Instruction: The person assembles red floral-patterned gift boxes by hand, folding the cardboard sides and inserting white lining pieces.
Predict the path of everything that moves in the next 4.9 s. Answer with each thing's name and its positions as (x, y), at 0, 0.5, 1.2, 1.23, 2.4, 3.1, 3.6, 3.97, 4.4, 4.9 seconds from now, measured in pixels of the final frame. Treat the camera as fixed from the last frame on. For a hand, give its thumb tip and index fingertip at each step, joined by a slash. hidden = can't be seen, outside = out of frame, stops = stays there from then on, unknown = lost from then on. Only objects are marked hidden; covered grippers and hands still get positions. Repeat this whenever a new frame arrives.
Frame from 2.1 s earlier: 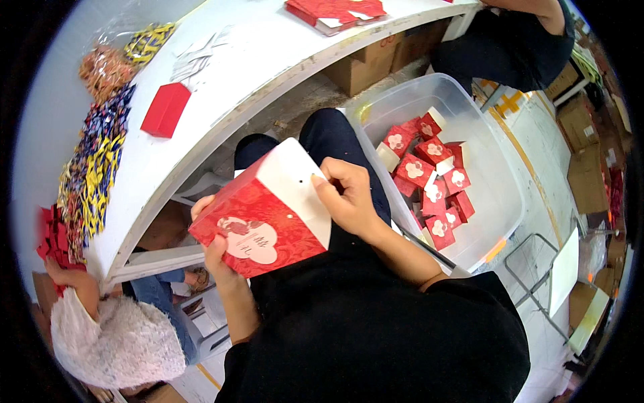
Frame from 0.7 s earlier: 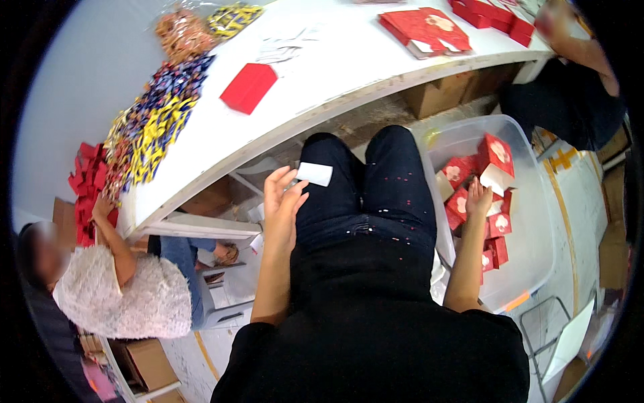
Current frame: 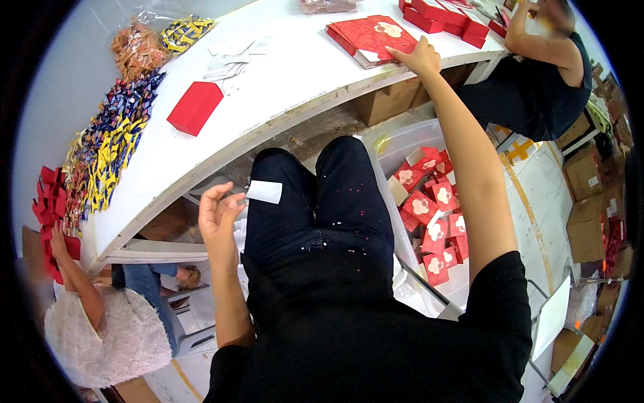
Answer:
red floral gift box: (374, 36) (375, 28) (229, 235) (230, 236) (280, 234) (206, 280) (265, 250) (260, 234) (264, 219) (274, 236)
left hand: (233, 199)/(227, 185) (254, 197)/(249, 182) (187, 240)/(183, 185) (201, 231)/(186, 187) (273, 216)/(282, 189) (234, 223)/(254, 190) (262, 240)/(234, 188) (265, 246)/(232, 189) (246, 218)/(240, 187) (216, 245)/(281, 208)
right hand: (390, 51)/(422, 44) (413, 54)/(420, 52) (303, 233)/(309, 231) (302, 235)/(308, 233) (333, 208)/(351, 148) (284, 329)/(278, 293) (273, 311)/(267, 202) (280, 264)/(309, 170) (342, 203)/(329, 181) (321, 252)/(320, 186)

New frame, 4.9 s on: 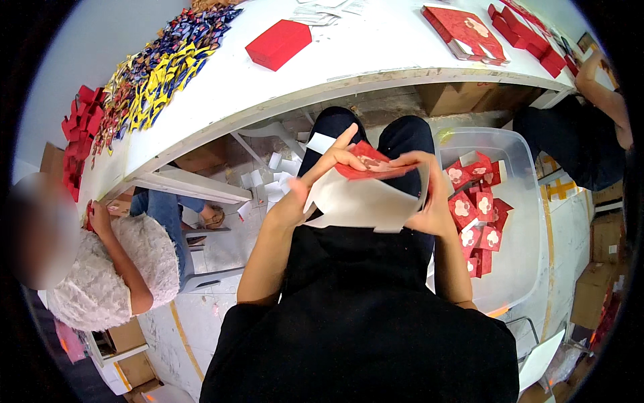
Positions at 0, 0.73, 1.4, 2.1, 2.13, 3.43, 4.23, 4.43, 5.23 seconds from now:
red floral gift box: (367, 186) (380, 188) (380, 189) (378, 185) (378, 184) (370, 173) (372, 174) (370, 175) (375, 224)
left hand: (292, 182)/(364, 163) (357, 188)/(348, 161) (356, 189)/(360, 159) (363, 194)/(365, 172) (362, 193)/(365, 171) (355, 180)/(354, 159) (356, 180)/(355, 154) (351, 179)/(352, 156) (372, 202)/(376, 186)
right hand: (387, 219)/(405, 154) (407, 189)/(416, 143) (405, 191)/(409, 150) (391, 188)/(400, 179) (389, 187)/(401, 175) (382, 181)/(386, 164) (384, 183)/(391, 162) (383, 185)/(389, 165) (410, 170)/(404, 181)

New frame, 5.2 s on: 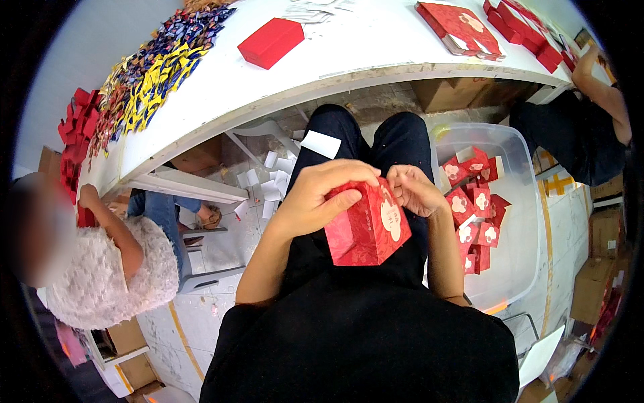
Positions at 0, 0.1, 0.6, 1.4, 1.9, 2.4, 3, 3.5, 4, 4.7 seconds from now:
red floral gift box: (368, 222) (381, 198) (392, 197) (405, 208) (407, 213) (401, 198) (367, 177) (360, 175) (356, 182) (350, 175)
left hand: (363, 200)/(368, 184) (363, 209)/(367, 175) (391, 218)/(358, 139) (416, 245)/(388, 165) (412, 255)/(392, 197) (387, 213)/(381, 145) (328, 165)/(319, 130) (319, 162)/(315, 130) (296, 164)/(310, 131) (291, 167)/(302, 130)
right hand: (404, 167)/(398, 178) (420, 161)/(398, 166) (462, 198)/(400, 161) (377, 186)/(358, 177) (382, 203)/(367, 186) (398, 183)/(375, 171) (423, 191)/(428, 178) (415, 187)/(420, 201) (411, 174)/(416, 165) (414, 171)/(413, 165)

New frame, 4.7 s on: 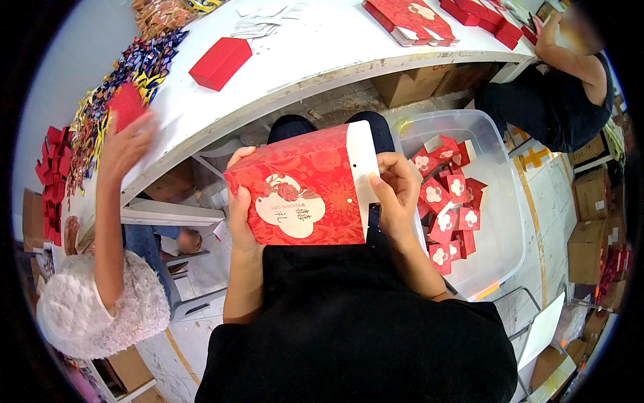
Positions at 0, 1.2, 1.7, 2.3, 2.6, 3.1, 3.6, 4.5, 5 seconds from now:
red floral gift box: (304, 187) (311, 198) (307, 197) (313, 199) (312, 199) (312, 198) (309, 197) (307, 188) (304, 185)
left hand: (244, 189)/(253, 149) (255, 200)/(259, 153) (247, 198)/(256, 153) (255, 197)/(262, 154) (255, 198)/(262, 155) (253, 196)/(262, 153) (245, 186)/(265, 153) (253, 181)/(261, 150) (251, 178)/(262, 151)
right hand: (370, 173)/(369, 166) (378, 172)/(373, 169) (374, 175)/(375, 172) (380, 173)/(383, 174) (382, 176)/(386, 179) (372, 181)/(370, 170) (364, 184)/(362, 178) (356, 172)/(357, 173) (357, 172)/(363, 164)

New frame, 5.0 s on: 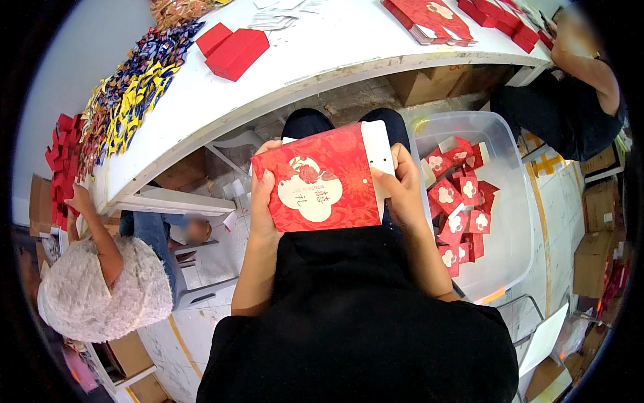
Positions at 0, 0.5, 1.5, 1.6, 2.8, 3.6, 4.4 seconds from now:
red floral gift box: (321, 179) (327, 161) (334, 184) (334, 185) hidden (462, 174) (462, 174)
red floral gift box: (429, 17) (429, 17) (429, 17) (429, 17) (429, 17) (384, 86) (353, 193)
left hand: (267, 170)/(279, 143) (257, 171)/(269, 145) (286, 195)/(280, 148) (285, 194)/(281, 147) (294, 170)/(290, 152) (305, 141)/(315, 121) (362, 220)/(325, 139)
right hand: (374, 168)/(381, 161) (391, 164)/(370, 148) (382, 164)/(391, 159) (386, 162)/(395, 159) (457, 54)/(476, 58) (394, 142)/(414, 128) (396, 163)/(393, 130)

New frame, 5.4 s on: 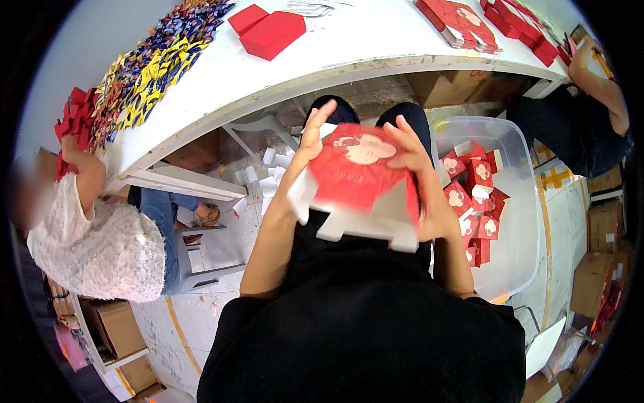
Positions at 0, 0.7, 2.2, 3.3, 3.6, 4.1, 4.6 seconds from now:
red floral gift box: (358, 181) (386, 171) (374, 149) (371, 168) (394, 194) (385, 184) (396, 191)
left hand: (324, 137)/(324, 105) (356, 177)/(352, 140) (365, 185)/(363, 164) (346, 166)/(349, 147) (375, 220)/(374, 175) (378, 203)/(345, 125) (395, 217)/(364, 122)
right hand: (384, 230)/(388, 162) (409, 172)/(417, 124) (384, 192)/(391, 180) (399, 173)/(396, 165) (440, 165)/(418, 153) (454, 187)/(402, 151) (461, 205)/(411, 158)

